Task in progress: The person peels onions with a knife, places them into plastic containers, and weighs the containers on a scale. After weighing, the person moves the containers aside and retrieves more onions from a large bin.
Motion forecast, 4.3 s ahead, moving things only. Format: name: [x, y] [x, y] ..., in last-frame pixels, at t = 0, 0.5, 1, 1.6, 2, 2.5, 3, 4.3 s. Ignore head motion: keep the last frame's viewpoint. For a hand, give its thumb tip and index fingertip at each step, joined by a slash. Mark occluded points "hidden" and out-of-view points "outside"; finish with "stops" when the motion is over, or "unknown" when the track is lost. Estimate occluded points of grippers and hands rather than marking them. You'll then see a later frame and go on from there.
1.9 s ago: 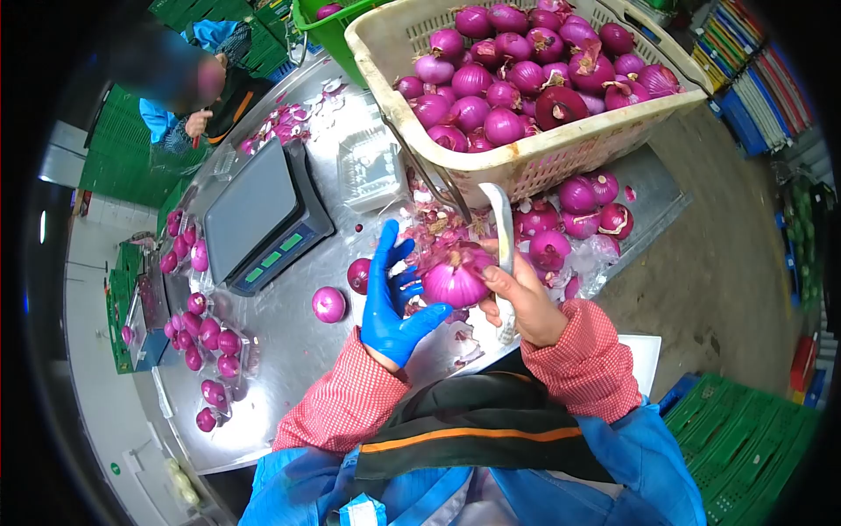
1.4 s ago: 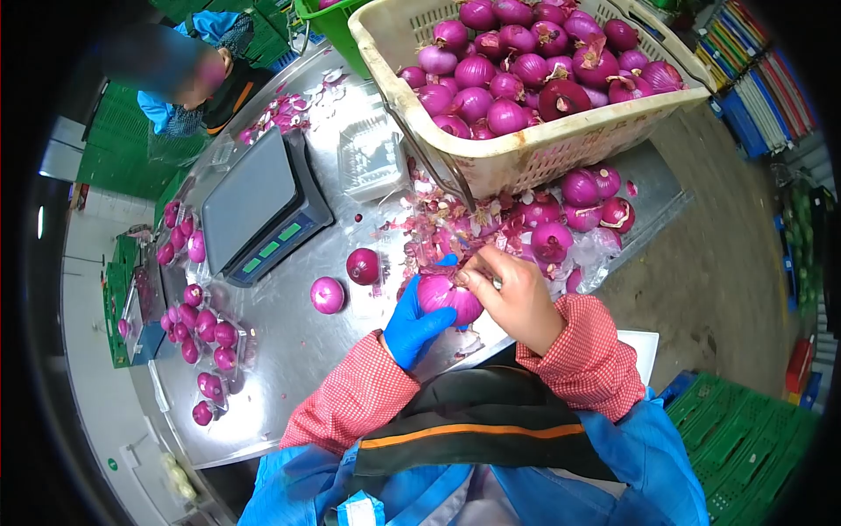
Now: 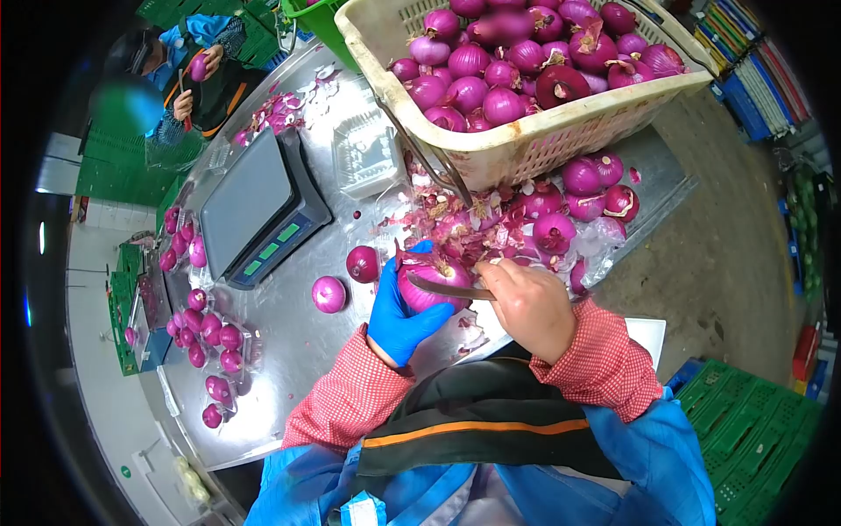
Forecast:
curved knife: [467, 292] [492, 271] [457, 285] [434, 284] [419, 284] [384, 279] [391, 304] [389, 323]
large red onion: [432, 283] [425, 293] [424, 286] [417, 296] [391, 313] [361, 303] [373, 332] [372, 349]
small light purple onion: [328, 293] [328, 293] [328, 293] [328, 293] [328, 293] [328, 289] [310, 291] [225, 217]
clear plastic tray: hidden hidden hidden [316, 308] [334, 305] [335, 302] [325, 306] [240, 207]
left hand: [453, 310]/[421, 245] [452, 320]/[399, 252] [460, 313]/[393, 254] [389, 304]/[426, 303] [346, 314]/[317, 306] [369, 306]/[307, 295] [313, 322]/[296, 283] [320, 349]/[306, 328]
right hand: [492, 289]/[488, 271] [513, 279]/[508, 257] [484, 283]/[481, 260] [430, 324]/[426, 273] [399, 323]/[403, 292] [370, 306]/[370, 282] [381, 337]/[381, 309] [381, 352]/[376, 331]

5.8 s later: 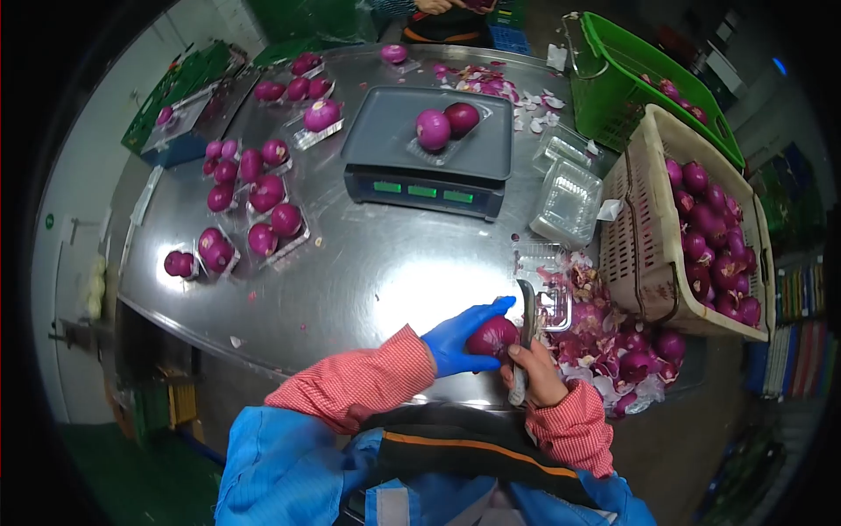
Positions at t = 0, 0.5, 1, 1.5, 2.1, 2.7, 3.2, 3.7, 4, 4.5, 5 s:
curved knife: [526, 335] [550, 334] [555, 316] [544, 315] [535, 322] [459, 293] [423, 336] [406, 342] [435, 338] [394, 329] [411, 317]
large red onion: [493, 338] [464, 318] [518, 322] [510, 324] [499, 331] [441, 316] [392, 324] [392, 324] [400, 323] [286, 261] [264, 209]
small light purple onion: [432, 128] [432, 128] [432, 128] [435, 129] [408, 309] [391, 335] [381, 355] [379, 353] [382, 344] [269, 290] [248, 239]
small dark red onion: [461, 118] [461, 118] [461, 118] [469, 117] [442, 317] [423, 342] [419, 346] [419, 354] [424, 354] [317, 270] [289, 217]
clear plastic tray: [445, 133] [445, 133] [445, 133] [451, 128] [422, 318] [403, 358] [403, 358] [403, 358] [401, 354] [290, 281] [269, 227]
left hand: [493, 365]/[508, 301] [472, 330]/[463, 280] [440, 205]/[421, 163] [408, 134]/[419, 129] [388, 289]/[397, 283] [399, 345]/[393, 314] [391, 362]/[376, 336] [397, 368]/[375, 329] [397, 370]/[410, 333] [322, 295]/[316, 254] [294, 231]/[288, 194]
right hand: [511, 348]/[500, 340] [526, 349]/[529, 354] [535, 329]/[527, 311] [529, 326]/[518, 314] [515, 333]/[510, 318] [439, 331]/[456, 300] [425, 350]/[433, 319] [411, 361]/[436, 344] [426, 343]/[445, 326] [393, 340]/[401, 323] [408, 329]/[416, 318]

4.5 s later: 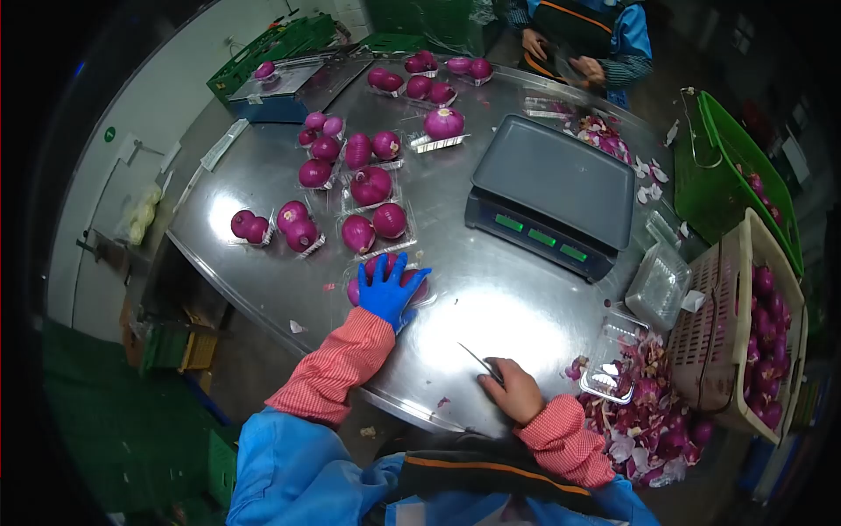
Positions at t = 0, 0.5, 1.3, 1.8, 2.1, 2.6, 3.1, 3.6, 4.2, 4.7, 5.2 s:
curved knife: [485, 367] [502, 359] [605, 377] [590, 432] [619, 452] [653, 449] [740, 448] [683, 445] [675, 446] [684, 443] [715, 419]
large red onion: [389, 268] [370, 203] hidden hidden hidden hidden hidden hidden hidden hidden hidden
small light purple onion: [359, 291] [343, 228] hidden hidden hidden hidden hidden hidden hidden hidden hidden
small dark red onion: [414, 284] [392, 219] hidden hidden hidden hidden hidden hidden hidden hidden hidden
clear plastic tray: [386, 289] [372, 224] [416, 224] hidden hidden hidden hidden hidden hidden hidden hidden
clear plastic tray: [614, 358] [614, 358] [611, 365] [594, 376] stops
round purple onion: hidden hidden hidden hidden hidden hidden [755, 411] [684, 435] [673, 431] [672, 440] [666, 425]
left hand: [415, 312]/[422, 270] [396, 236]/[399, 196] [483, 252]/[501, 218] [741, 340]/[763, 327] [743, 368]/[756, 372] [728, 363]/[736, 359] [748, 442]/[769, 397] [685, 465]/[699, 421] [671, 460]/[691, 413] [671, 467]/[688, 423] [685, 431]/[675, 408]
right hand: [483, 378]/[492, 362] [499, 370]/[505, 360] [617, 394]/[620, 387] [583, 449]/[590, 424] [618, 469]/[609, 462] [652, 457]/[647, 448] [737, 457]/[750, 446] [686, 449]/[705, 434] [678, 457]/[688, 447] [680, 454]/[691, 442] [691, 450]/[704, 433]

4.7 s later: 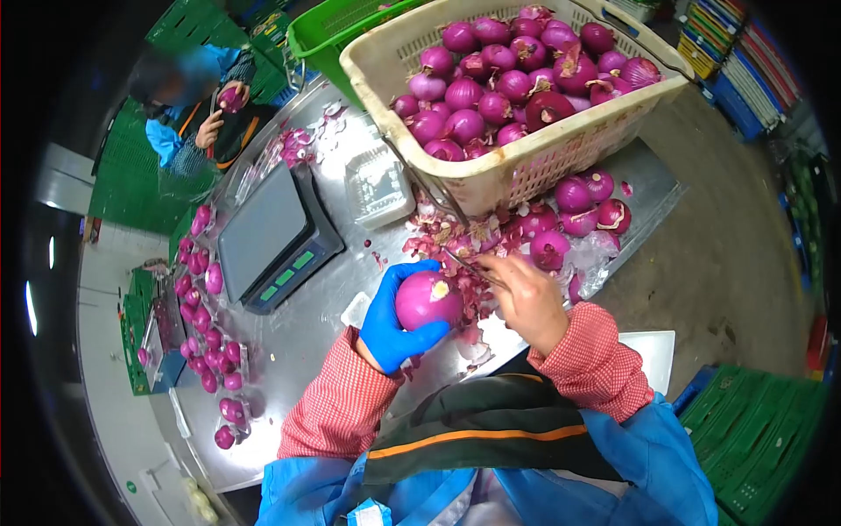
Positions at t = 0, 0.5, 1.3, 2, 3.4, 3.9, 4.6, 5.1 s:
curved knife: [478, 272] [462, 221] [484, 252] [437, 303] [465, 324] [512, 275] [553, 228] [418, 314]
round purple onion: [428, 301] [419, 293] [421, 315] [428, 307] [360, 317] stops
large purple onion: hidden hidden hidden hidden hidden hidden [484, 81] [425, 269]
left hand: [446, 330]/[428, 269] [412, 288]/[422, 266] [378, 294]/[436, 278] [457, 330]/[429, 277] [396, 138]/[393, 90] [441, 135]/[446, 118] [487, 71]/[485, 52] [429, 287]/[450, 252]
right hand: [494, 282]/[488, 260] [472, 278]/[477, 242] [479, 275]/[486, 265] [474, 297]/[458, 275] [471, 347]/[463, 341] [512, 294]/[506, 291] [546, 249]/[534, 255] [439, 309]/[432, 261]

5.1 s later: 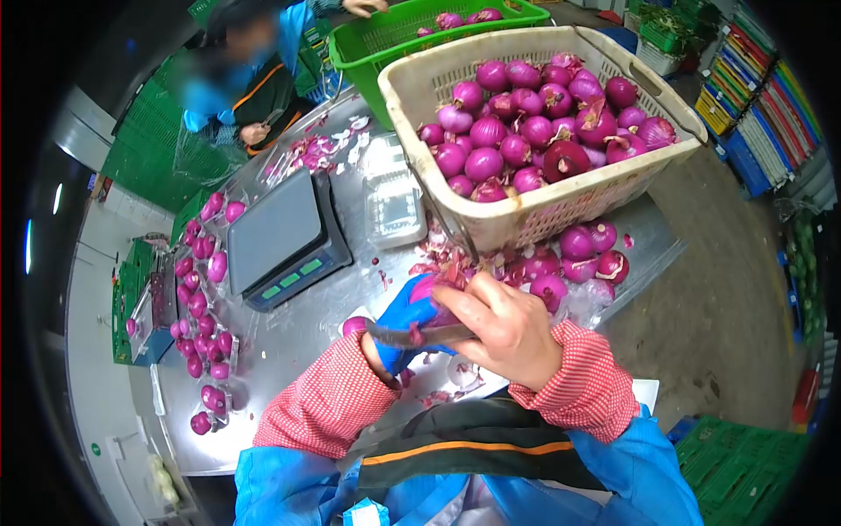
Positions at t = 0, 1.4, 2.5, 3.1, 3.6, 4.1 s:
curved knife: [427, 337] [488, 311] hidden [469, 332] [490, 323] [517, 330]
large purple onion: [439, 297] [439, 325] [449, 322] [447, 324] [449, 325] [433, 317]
left hand: [441, 314]/[462, 285] [427, 323]/[448, 300] [450, 322]/[448, 291] [462, 351]/[448, 295] [463, 351]/[451, 299] [413, 309]/[439, 299]
right hand: [446, 335]/[447, 291] [485, 330]/[490, 303] [481, 327]/[488, 287] [490, 331]/[487, 312] [507, 324]/[504, 298] [498, 338]/[499, 332]

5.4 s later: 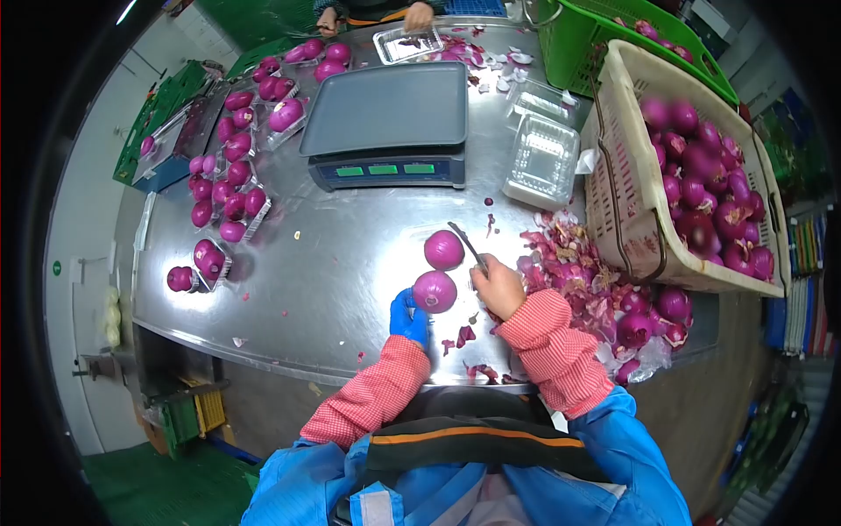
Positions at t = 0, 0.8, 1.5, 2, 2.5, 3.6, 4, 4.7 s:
curved knife: [474, 254] [478, 305] [457, 339] [457, 335] [444, 325] [459, 322] [553, 342] [601, 345]
clear plastic tray: [438, 274] [371, 116] [373, 112] [356, 109] [285, 176] hidden hidden hidden
round purple onion: [444, 250] [369, 92] [369, 92] [353, 89] [276, 162] hidden hidden hidden
large purple onion: [434, 291] [368, 121] [373, 119] [356, 115] [293, 177] hidden hidden hidden
clear plastic tray: hidden hidden hidden hidden hidden [454, 272] [445, 303] [445, 303]
left hand: [418, 309]/[407, 289] [348, 127]/[350, 120] [345, 128]/[338, 121] [339, 133]/[342, 122] [285, 179]/[272, 174] [523, 115]/[537, 90] [677, 193]/[676, 165] [683, 194]/[674, 156]
right hand: [474, 272]/[480, 263] [463, 327]/[463, 315] [447, 359]/[447, 349] [445, 356]/[446, 348] [438, 346]/[443, 338] [483, 322]/[491, 310] [565, 346]/[574, 329] [610, 350]/[617, 339]

